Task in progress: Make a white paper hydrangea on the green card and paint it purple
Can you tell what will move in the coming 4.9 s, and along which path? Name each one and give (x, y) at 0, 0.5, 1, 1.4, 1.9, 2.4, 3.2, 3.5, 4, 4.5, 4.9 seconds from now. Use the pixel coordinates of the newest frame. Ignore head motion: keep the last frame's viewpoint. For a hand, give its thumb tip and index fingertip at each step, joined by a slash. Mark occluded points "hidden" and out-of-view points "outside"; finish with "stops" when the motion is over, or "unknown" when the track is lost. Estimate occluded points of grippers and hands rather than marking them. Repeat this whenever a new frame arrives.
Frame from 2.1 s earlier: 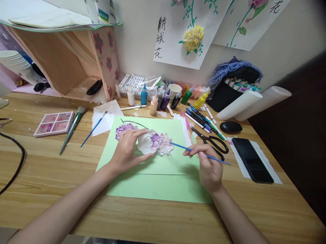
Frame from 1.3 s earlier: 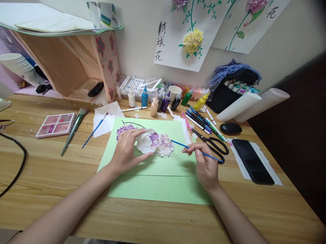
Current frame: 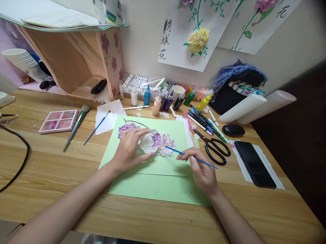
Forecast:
white flower-shaped paint palette: (150, 142) (143, 134) (144, 134) (149, 140) (149, 141) (145, 136) (145, 136) (145, 136) (149, 140) (151, 143) (151, 145)
thin blue paintbrush: (190, 157) (190, 156) (190, 156) (188, 156) (188, 158) (193, 156) (185, 154) (187, 153) (195, 157) (183, 156) (182, 158)
left hand: (152, 150)/(149, 131) (149, 142)/(142, 124) (149, 143)/(142, 124) (152, 148)/(149, 130) (152, 150)/(150, 132) (150, 144)/(144, 126) (150, 144)/(144, 126) (149, 143)/(144, 126) (152, 148)/(148, 129) (153, 152)/(152, 133) (154, 153)/(153, 134)
right hand: (193, 155)/(185, 159) (189, 155)/(182, 158) (189, 156)/(182, 159) (191, 158)/(182, 161) (189, 157)/(181, 162) (190, 156)/(184, 161) (186, 153)/(180, 160) (190, 151)/(183, 156) (195, 156)/(187, 161) (183, 157)/(177, 162) (183, 159)/(177, 164)

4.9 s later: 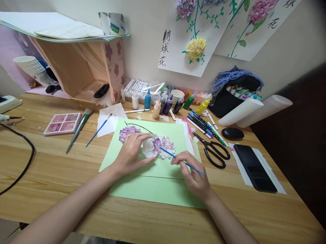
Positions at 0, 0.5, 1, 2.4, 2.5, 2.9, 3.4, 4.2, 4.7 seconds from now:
white flower-shaped paint palette: (151, 147) (145, 138) (143, 137) (150, 145) (151, 145) (150, 145) (147, 140) (152, 146) (151, 146)
thin blue paintbrush: (181, 160) (192, 159) (192, 159) (190, 160) (188, 161) (203, 153) (195, 151) (189, 159) (193, 159)
left hand: (154, 155)/(153, 136) (150, 147)/(144, 129) (149, 145)/(141, 127) (152, 153)/(151, 136) (152, 153)/(152, 137) (152, 153)/(152, 136) (151, 149)/(147, 131) (154, 155)/(151, 135) (154, 154)/(150, 135)
right hand: (182, 162)/(176, 166) (192, 158)/(185, 162) (188, 159)/(183, 163) (190, 161)/(183, 165) (189, 161)/(182, 166) (201, 154)/(195, 158) (197, 152)/(189, 156) (199, 160)/(184, 165) (204, 157)/(190, 164)

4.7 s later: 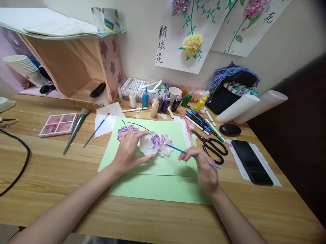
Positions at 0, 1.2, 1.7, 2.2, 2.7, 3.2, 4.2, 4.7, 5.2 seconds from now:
thin blue paintbrush: (191, 155) (206, 150) (191, 159) (190, 159) (192, 159) (191, 158) (201, 148) (203, 147) (205, 147)
right hand: (202, 153)/(188, 160) (217, 141)/(204, 155) (195, 155)/(187, 164) (191, 158)/(185, 166) (195, 158)/(186, 165) (198, 156)/(187, 164) (218, 138)/(204, 151) stops

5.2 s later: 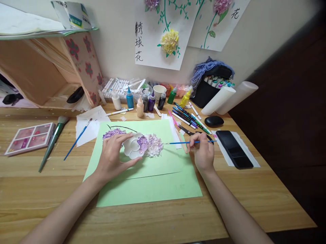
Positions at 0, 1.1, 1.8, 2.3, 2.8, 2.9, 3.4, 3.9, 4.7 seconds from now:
thin blue paintbrush: (190, 142) (175, 159) (169, 159) (171, 160) (169, 165) (168, 166) (169, 168) (184, 152) (184, 144)
left hand: (139, 154)/(133, 136) (142, 160)/(135, 139) (141, 160)/(136, 139) (142, 159)/(137, 140) (141, 158)/(142, 144) (141, 159)/(142, 145) (142, 158)/(142, 143) (141, 157)/(136, 138) (139, 153)/(131, 135)
right hand: (203, 132)/(191, 146) (181, 158)/(170, 165) (176, 162)/(166, 167) (177, 160)/(168, 168) (173, 169)/(165, 173) (173, 170)/(164, 174) (173, 174)/(164, 175) (189, 153)/(177, 158) (189, 140)/(180, 149)

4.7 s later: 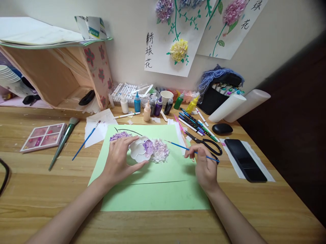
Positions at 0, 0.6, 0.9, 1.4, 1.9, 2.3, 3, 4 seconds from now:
thin blue paintbrush: (193, 151) (187, 148) (190, 147) (195, 148) (181, 162) (179, 164) (178, 167) (177, 167)
right hand: (198, 148)/(187, 156) (195, 144)/(186, 153) (197, 144)/(187, 153) (203, 144)/(192, 153) (185, 163)/(176, 167) (184, 166)/(174, 169) (182, 167)/(173, 171) (180, 170)/(171, 173)

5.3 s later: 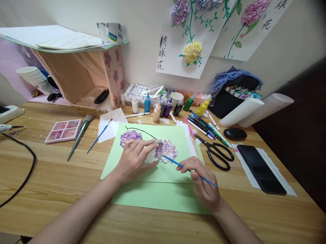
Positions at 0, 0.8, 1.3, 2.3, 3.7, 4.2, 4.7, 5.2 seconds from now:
white flower-shaped paint palette: (154, 152) (154, 153) (148, 144) (147, 144) (153, 151) (151, 149) (144, 141) (144, 140)
thin blue paintbrush: (188, 169) (194, 170) (195, 164) (199, 164) (192, 161) (200, 162) (188, 170) (189, 169)
left hand: (156, 158)/(158, 145) (157, 160)/(157, 144) (153, 153)/(145, 134) (152, 152)/(144, 134) (155, 160)/(152, 140) (154, 157)/(149, 137) (150, 149)/(141, 132) (149, 148)/(141, 131)
right hand: (193, 173)/(181, 175) (198, 171)/(185, 174) (202, 161)/(191, 170) (201, 164)/(190, 170) (195, 162)/(186, 166) (205, 162)/(193, 168) (190, 169)/(182, 176) (190, 171)/(182, 176)

